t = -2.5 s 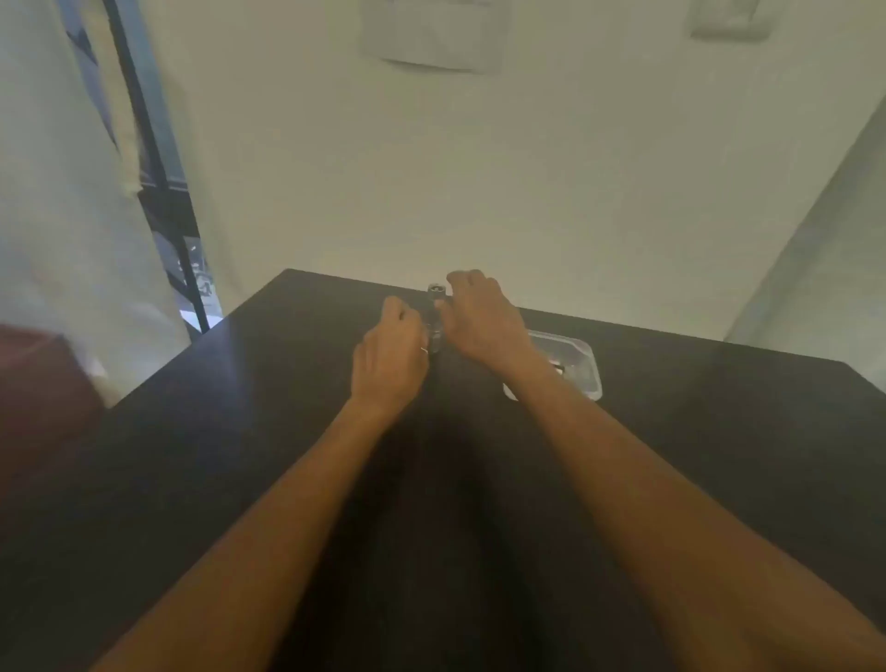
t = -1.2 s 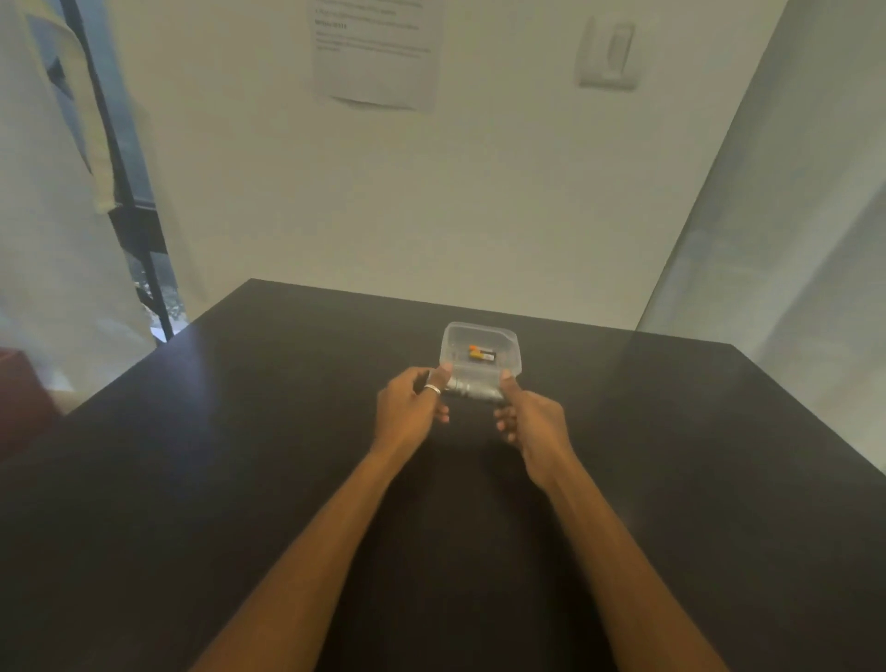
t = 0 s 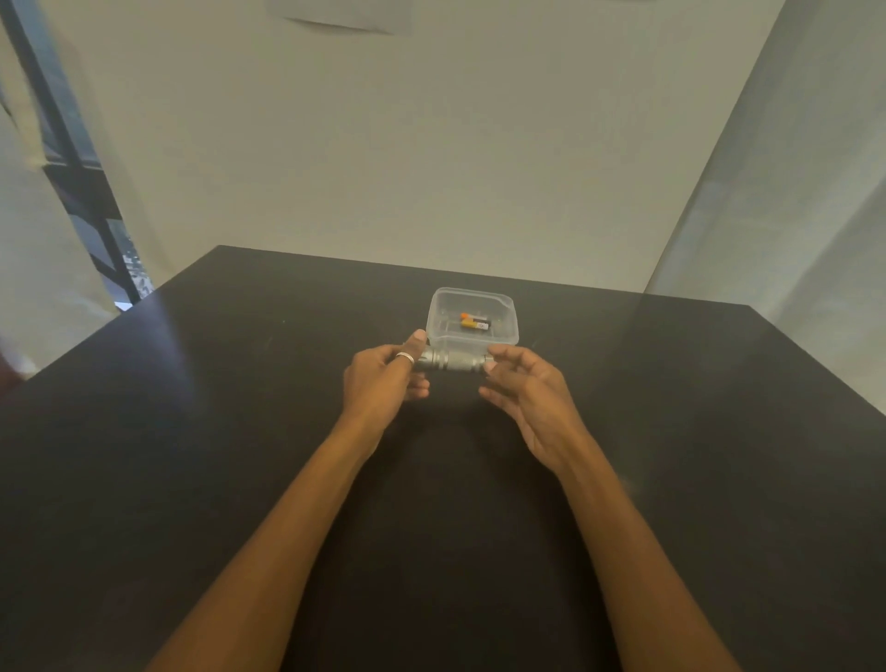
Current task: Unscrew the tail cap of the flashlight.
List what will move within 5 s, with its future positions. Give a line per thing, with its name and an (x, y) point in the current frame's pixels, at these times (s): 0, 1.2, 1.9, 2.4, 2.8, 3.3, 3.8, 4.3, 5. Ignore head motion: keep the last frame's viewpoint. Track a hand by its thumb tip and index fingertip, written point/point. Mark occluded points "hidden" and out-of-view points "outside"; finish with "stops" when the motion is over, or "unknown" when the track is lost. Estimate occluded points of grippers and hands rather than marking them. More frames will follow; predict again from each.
right hand: (487, 365)/(485, 352) (491, 357)/(481, 368) (487, 362)/(482, 350) (498, 342)/(485, 362) (491, 358)/(487, 349) stops

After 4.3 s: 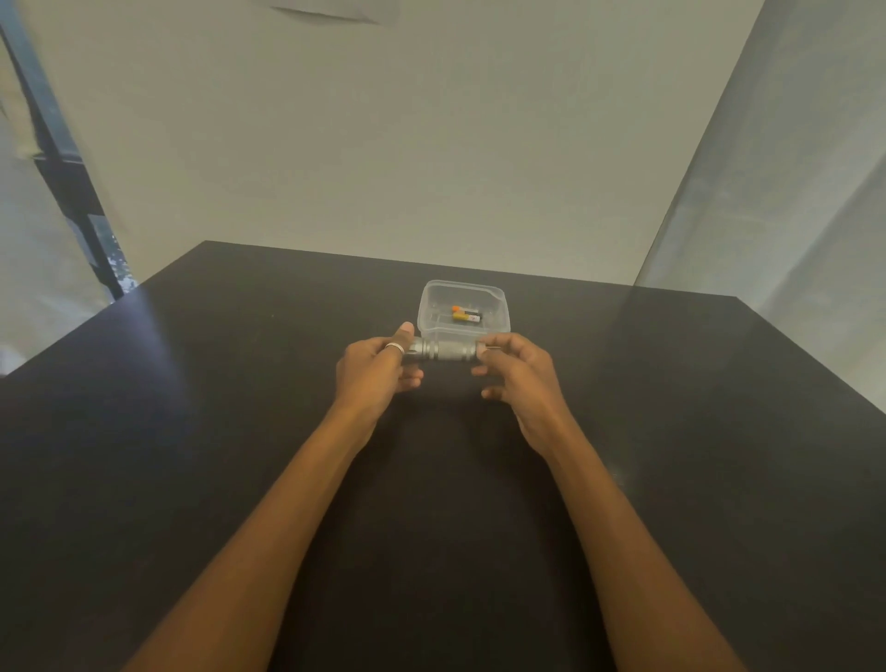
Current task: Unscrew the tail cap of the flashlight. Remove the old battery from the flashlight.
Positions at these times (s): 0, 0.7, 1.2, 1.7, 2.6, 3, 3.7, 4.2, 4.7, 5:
silver flashlight body: (439, 351) (438, 349) (437, 348) (436, 347) (428, 331) (427, 322) (428, 333) (403, 329) (392, 326) (392, 326)
silver tail cap: (483, 352) (482, 350) (500, 353) (515, 373) hidden hidden hidden (510, 379) stops
black battery holder: hidden hidden hidden hidden hidden hidden hidden (505, 321) (501, 332) (490, 356)
orange and silver battery: hidden hidden hidden hidden hidden hidden hidden (505, 325) (504, 338) (494, 359)
left hand: (405, 322)/(415, 345) (405, 322)/(415, 343) (404, 322)/(415, 343) (402, 322)/(413, 342) (398, 307)/(403, 303) (415, 335)/(392, 276) (397, 350)/(412, 313) (407, 346)/(387, 341) (414, 346)/(373, 309) (468, 351)/(476, 336)
right hand: (481, 351)/(476, 345) (478, 350)/(474, 340) (488, 359)/(493, 340) (501, 381)/(507, 365) (471, 340)/(465, 332) (456, 357)/(449, 348) (462, 352)/(460, 343) (522, 327)/(521, 320) (520, 331)/(519, 324) (499, 329)/(502, 335)

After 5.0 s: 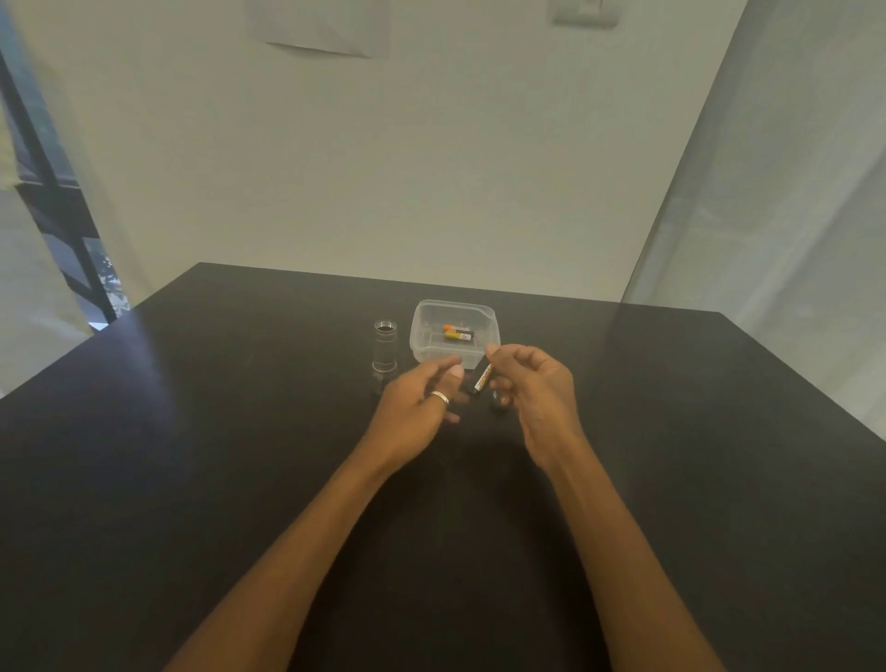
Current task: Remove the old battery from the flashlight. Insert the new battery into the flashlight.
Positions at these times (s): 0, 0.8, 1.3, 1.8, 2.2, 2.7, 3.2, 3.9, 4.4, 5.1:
black battery holder: (480, 374) (448, 368) (447, 371) (445, 369) (448, 371) stops
orange and silver battery: (485, 377) (451, 368) (452, 371) (450, 371) (507, 347) (524, 387) (513, 394) stops
left hand: (459, 370)/(467, 355) (442, 367)/(459, 373) (446, 368)/(461, 375) (441, 367)/(456, 377) (443, 367)/(452, 375) (442, 369)/(453, 376) (431, 368)/(451, 372) (436, 365)/(461, 377) (439, 367)/(464, 388) (442, 370)/(458, 401)
right hand: (489, 348)/(492, 354) (441, 397)/(458, 355) (443, 398)/(459, 358) (438, 391)/(459, 359) (511, 344)/(525, 334) (524, 382)/(538, 368) (510, 355)/(511, 350) (442, 391)/(456, 356) (449, 390)/(455, 360) (448, 397)/(459, 360)

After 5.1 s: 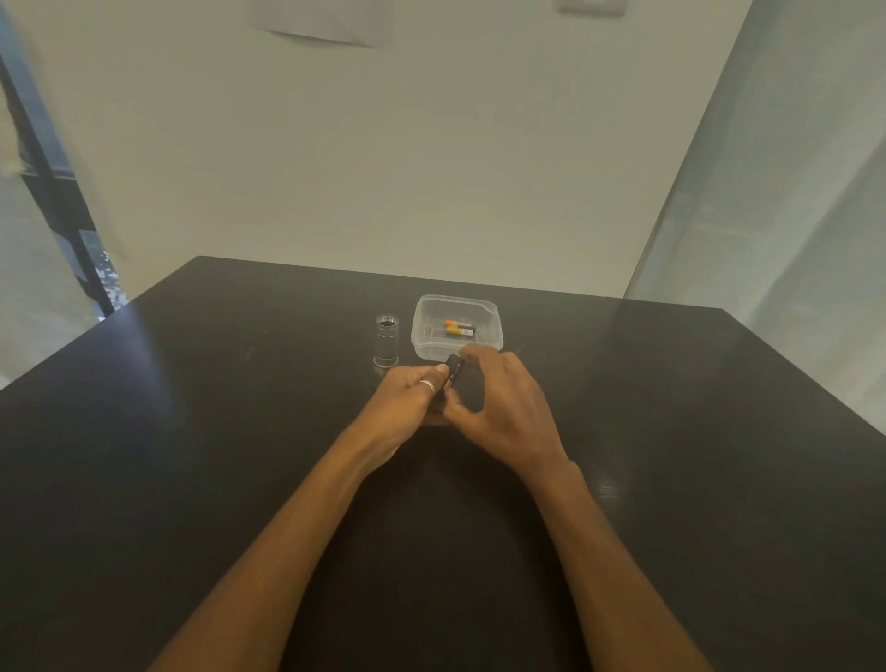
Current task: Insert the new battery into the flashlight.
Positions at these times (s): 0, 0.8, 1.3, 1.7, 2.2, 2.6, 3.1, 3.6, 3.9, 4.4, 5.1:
black and orange battery: (454, 373) (454, 364) (495, 379) (525, 389) hidden hidden hidden hidden hidden hidden hidden
left hand: (445, 365)/(460, 397) (439, 361)/(464, 380) (439, 366)/(457, 377) (440, 366)/(456, 377) (434, 362)/(457, 373) (435, 360)/(456, 358) (439, 371)/(456, 362) (441, 371)/(459, 361) (441, 372)/(460, 364) (443, 374)/(463, 371) (436, 370)/(461, 376)
right hand: (450, 393)/(462, 356) (461, 368)/(454, 355) (554, 342)/(548, 358) (531, 366)/(536, 388) (522, 343)/(522, 349) (440, 388)/(454, 346) (436, 393)/(458, 351) (436, 395)/(457, 359) (447, 390)/(455, 361) (444, 393)/(457, 360) (445, 395)/(446, 365)

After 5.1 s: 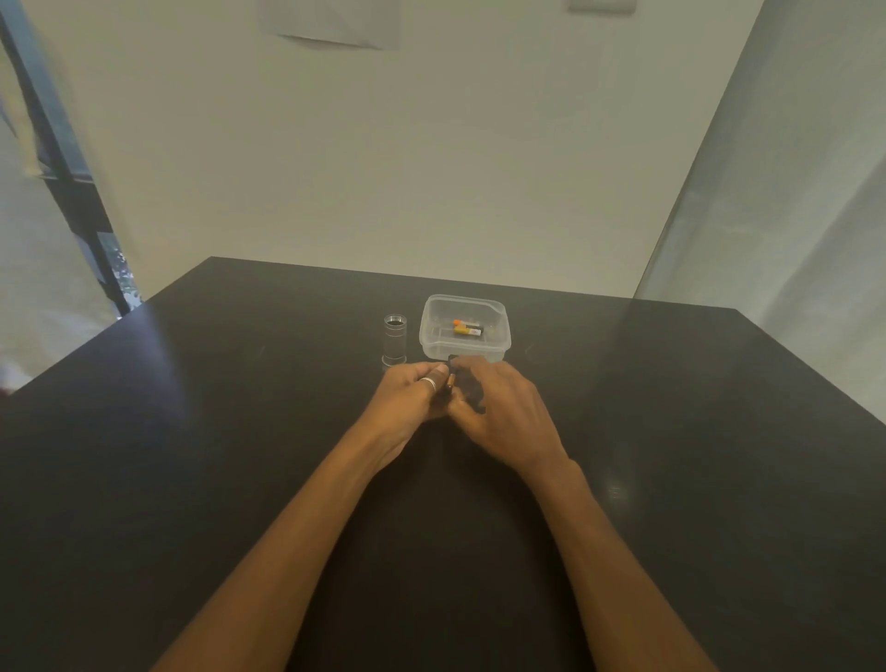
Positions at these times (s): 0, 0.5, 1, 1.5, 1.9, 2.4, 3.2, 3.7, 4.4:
black and copper battery: (457, 368) (455, 363) (559, 355) (538, 388) stops
yellow and black battery: (468, 331) (468, 331) (468, 331) (468, 331) (468, 331) (468, 331) hidden hidden (457, 359)
left hand: (444, 369)/(469, 375) (449, 370)/(469, 379) (449, 369)/(461, 369) (449, 371)/(460, 369) (445, 367)/(459, 367) (439, 364)/(450, 359) (440, 361)/(452, 356) (441, 361)/(454, 357) (440, 363)/(465, 361)
right hand: (453, 395)/(454, 364) (462, 382)/(455, 364) (559, 351)/(565, 352) (541, 374)/(550, 379) (547, 359)/(547, 381) (488, 302)/(475, 300) (465, 326)/(464, 321) (463, 308)/(454, 299) (459, 366)/(461, 355)

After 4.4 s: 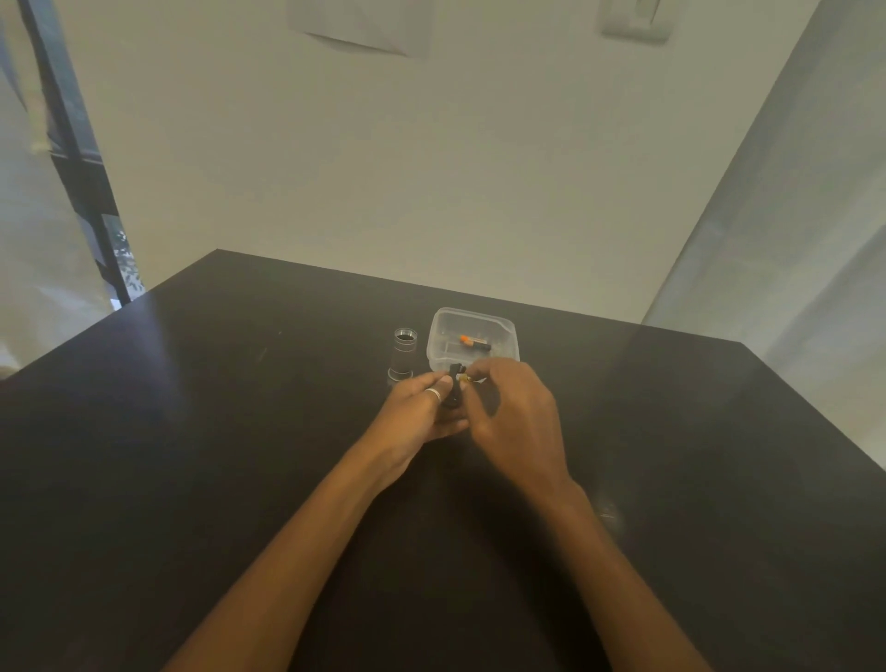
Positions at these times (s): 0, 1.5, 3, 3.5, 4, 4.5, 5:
black and copper battery: (475, 345) (475, 345) (470, 343) (465, 313) (468, 372) (463, 379) (460, 385)
right hand: (469, 387)/(471, 375) (450, 412)/(468, 362) (478, 345)/(479, 338) (471, 308)/(466, 298) (470, 375)/(476, 368) (460, 385)/(467, 374) (452, 412)/(462, 367)

